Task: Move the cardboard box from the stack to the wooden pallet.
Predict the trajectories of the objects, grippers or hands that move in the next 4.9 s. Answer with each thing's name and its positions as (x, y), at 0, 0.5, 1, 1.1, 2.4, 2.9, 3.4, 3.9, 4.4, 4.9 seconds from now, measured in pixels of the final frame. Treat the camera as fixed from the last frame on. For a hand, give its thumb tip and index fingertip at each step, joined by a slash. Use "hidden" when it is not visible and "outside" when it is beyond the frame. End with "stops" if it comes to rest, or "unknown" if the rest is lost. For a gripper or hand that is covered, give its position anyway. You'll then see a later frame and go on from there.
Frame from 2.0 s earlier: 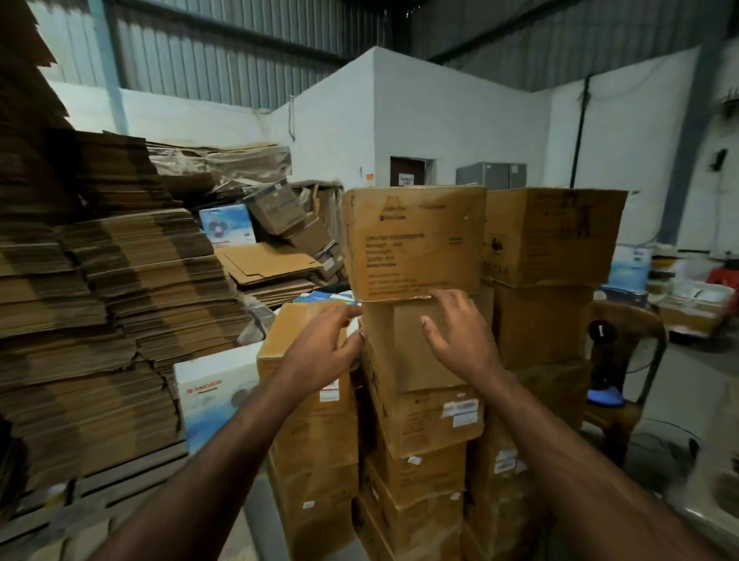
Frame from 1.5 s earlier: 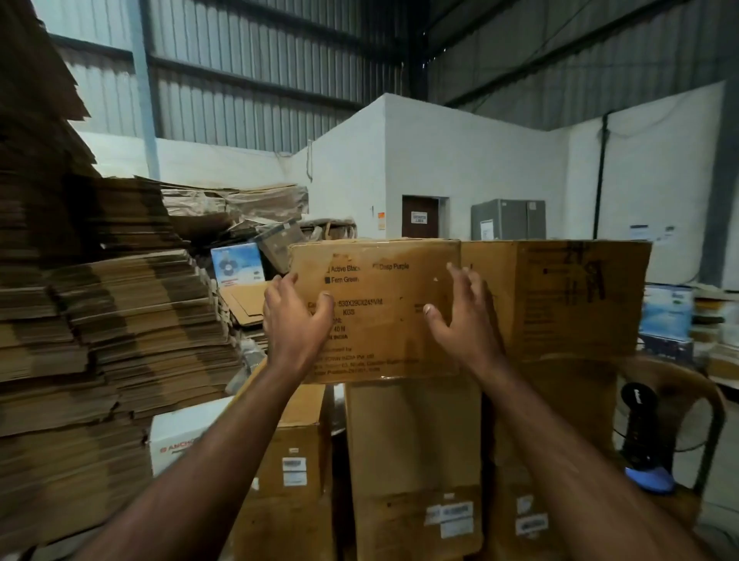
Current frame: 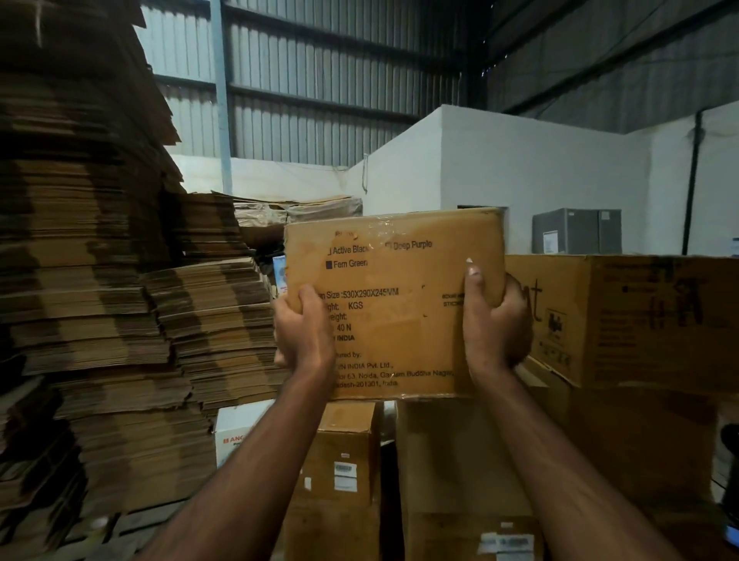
printed brown cardboard box: (395, 304) (225, 300) (111, 449) (111, 494) outside outside outside outside outside outside
left hand: (301, 284)/(307, 295) outside outside outside outside outside outside outside outside outside
right hand: (477, 266)/(484, 277) (226, 263)/(262, 266) outside/(89, 450) outside/(89, 496) outside outside outside outside outside outside

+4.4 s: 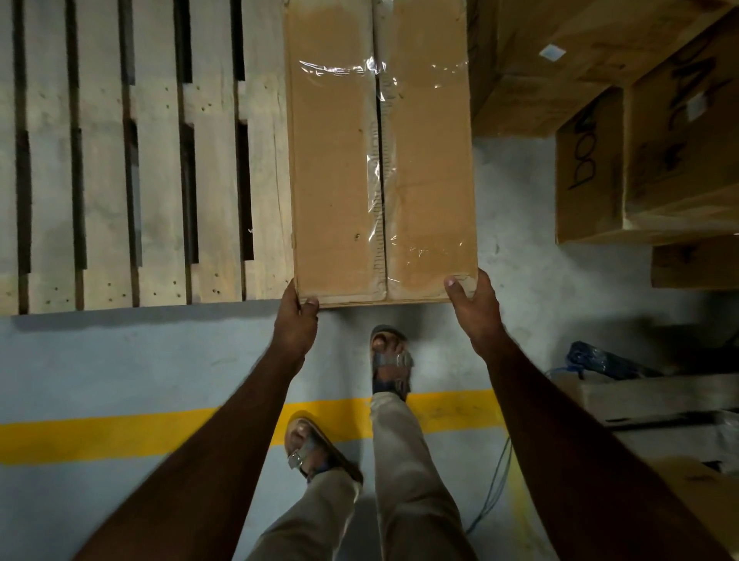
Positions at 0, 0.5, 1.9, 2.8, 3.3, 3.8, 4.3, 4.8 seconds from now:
printed brown cardboard box: (381, 148) (378, 151) (408, 148) stops
left hand: (312, 299)/(305, 279) (308, 288)/(285, 255) unknown
right hand: (447, 279)/(464, 267) (446, 292)/(485, 248) unknown

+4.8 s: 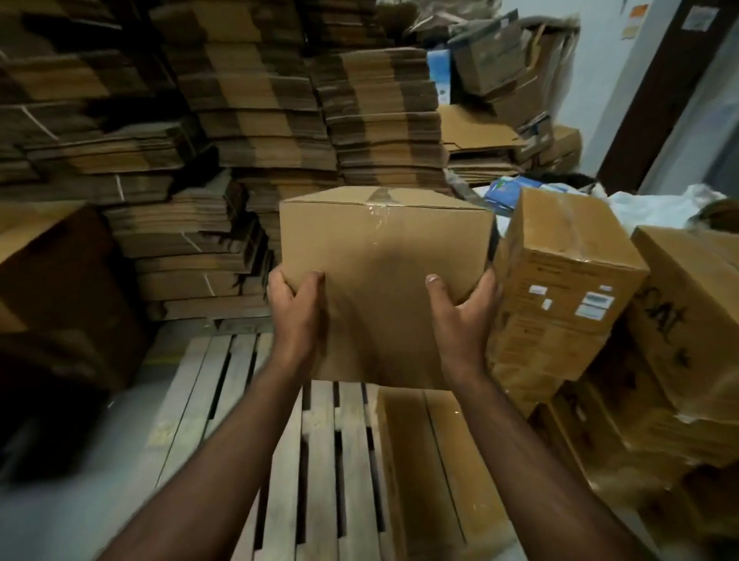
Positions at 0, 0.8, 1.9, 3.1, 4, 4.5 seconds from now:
plain tan cardboard box: (383, 287) (305, 408) (326, 432) (344, 450) stops
left hand: (318, 273)/(298, 264) (258, 392)/(250, 401) (274, 437)/(276, 460) outside/(306, 542) outside/(307, 534) outside/(305, 536)
right hand: (429, 275)/(479, 259) (332, 392)/(361, 375) (375, 420)/(375, 432) (384, 547)/(402, 519) stops

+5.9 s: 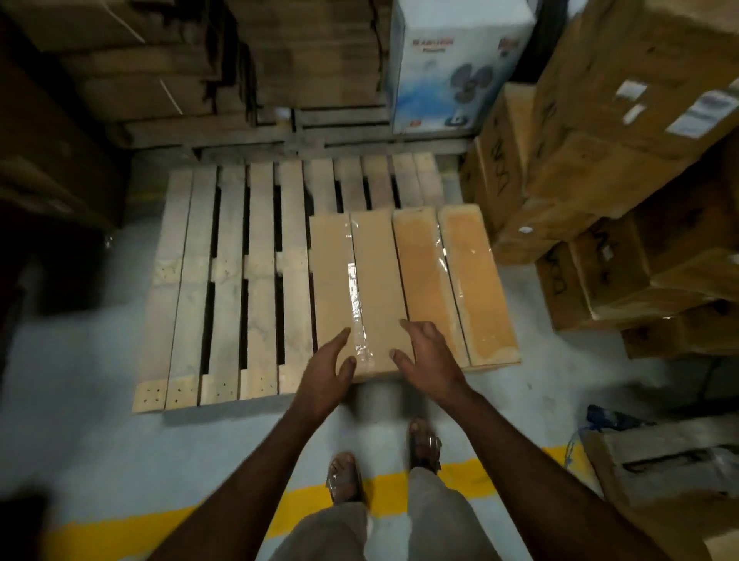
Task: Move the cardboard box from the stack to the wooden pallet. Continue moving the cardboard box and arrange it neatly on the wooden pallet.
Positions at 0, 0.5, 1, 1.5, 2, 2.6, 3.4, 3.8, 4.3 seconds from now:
cardboard box with barcode labels: (647, 75) (647, 75) (647, 75) (647, 75) (647, 75) outside outside outside outside
left hand: (352, 359)/(346, 328) (491, 310)/(497, 271) outside outside outside outside outside outside outside
right hand: (393, 351)/(402, 320) (542, 339)/(563, 289) outside outside outside outside outside outside outside

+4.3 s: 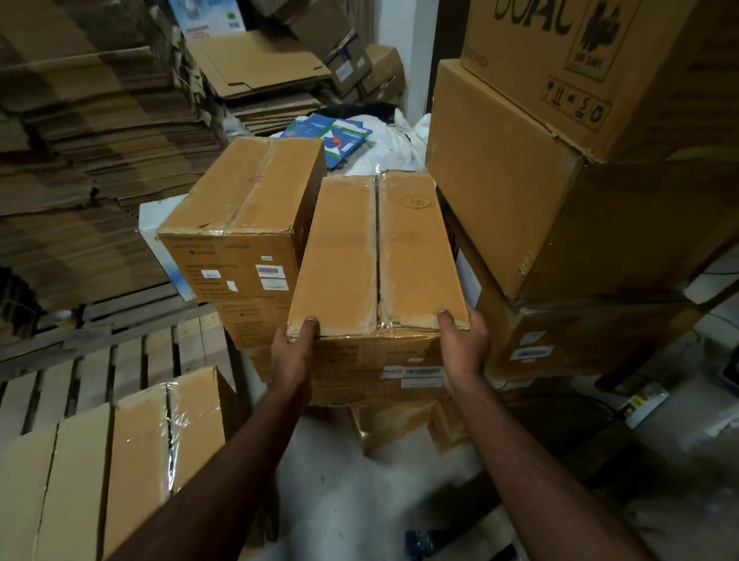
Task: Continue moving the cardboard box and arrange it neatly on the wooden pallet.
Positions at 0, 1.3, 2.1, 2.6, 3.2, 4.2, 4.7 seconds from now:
cardboard box with barcode labels: (379, 289) outside outside outside outside outside outside
left hand: (311, 317)/(299, 315) outside outside outside outside outside outside
right hand: (441, 310)/(457, 306) outside outside outside outside outside outside

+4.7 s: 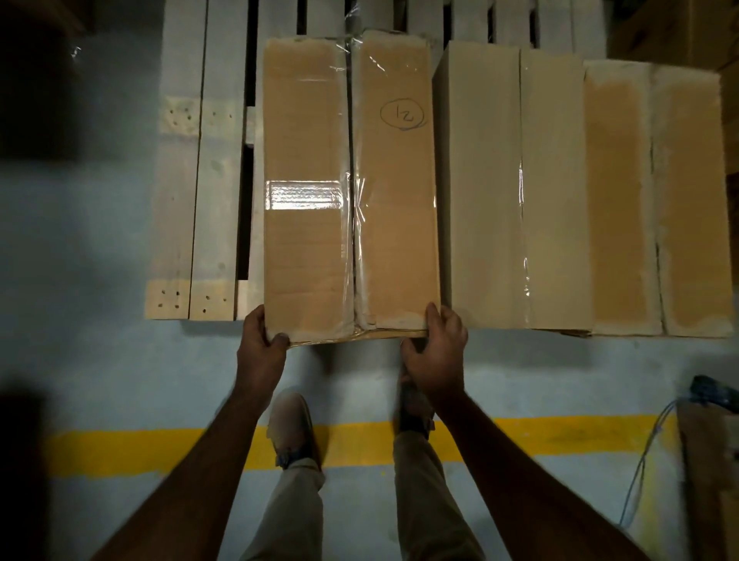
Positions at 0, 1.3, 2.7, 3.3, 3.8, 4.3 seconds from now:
left hand: (283, 338)/(268, 306) (225, 377)/(215, 342) unknown
right hand: (404, 339)/(433, 307) (385, 371)/(398, 319) unknown

